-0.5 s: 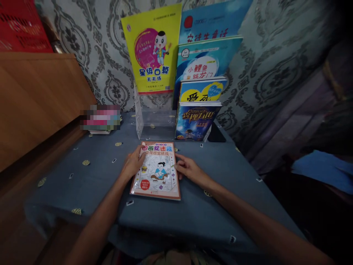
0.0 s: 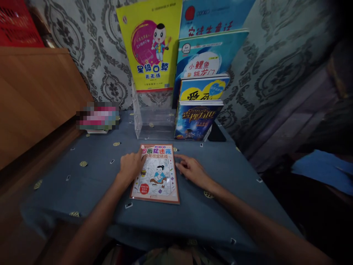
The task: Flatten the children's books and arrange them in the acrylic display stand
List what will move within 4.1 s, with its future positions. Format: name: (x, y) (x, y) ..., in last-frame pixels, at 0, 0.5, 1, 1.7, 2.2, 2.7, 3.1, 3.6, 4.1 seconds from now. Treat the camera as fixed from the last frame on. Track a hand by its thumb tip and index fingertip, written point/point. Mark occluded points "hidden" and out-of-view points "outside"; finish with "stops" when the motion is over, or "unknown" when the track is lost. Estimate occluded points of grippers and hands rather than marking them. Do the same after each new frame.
left hand: (144, 155)/(141, 151) (150, 150)/(151, 148) (150, 151)/(153, 147) (163, 166)/(169, 166) (169, 184)/(176, 183) (166, 204)/(175, 196) (162, 198)/(172, 191) (159, 189)/(168, 182) (160, 186)/(170, 184)
right hand: (174, 164)/(169, 156) (162, 158)/(159, 149) (167, 158)/(165, 149) (170, 164)/(165, 153) (170, 166)/(166, 153) (168, 169)/(166, 153) (166, 165)/(163, 151) (163, 159)/(162, 147) (167, 165)/(162, 153)

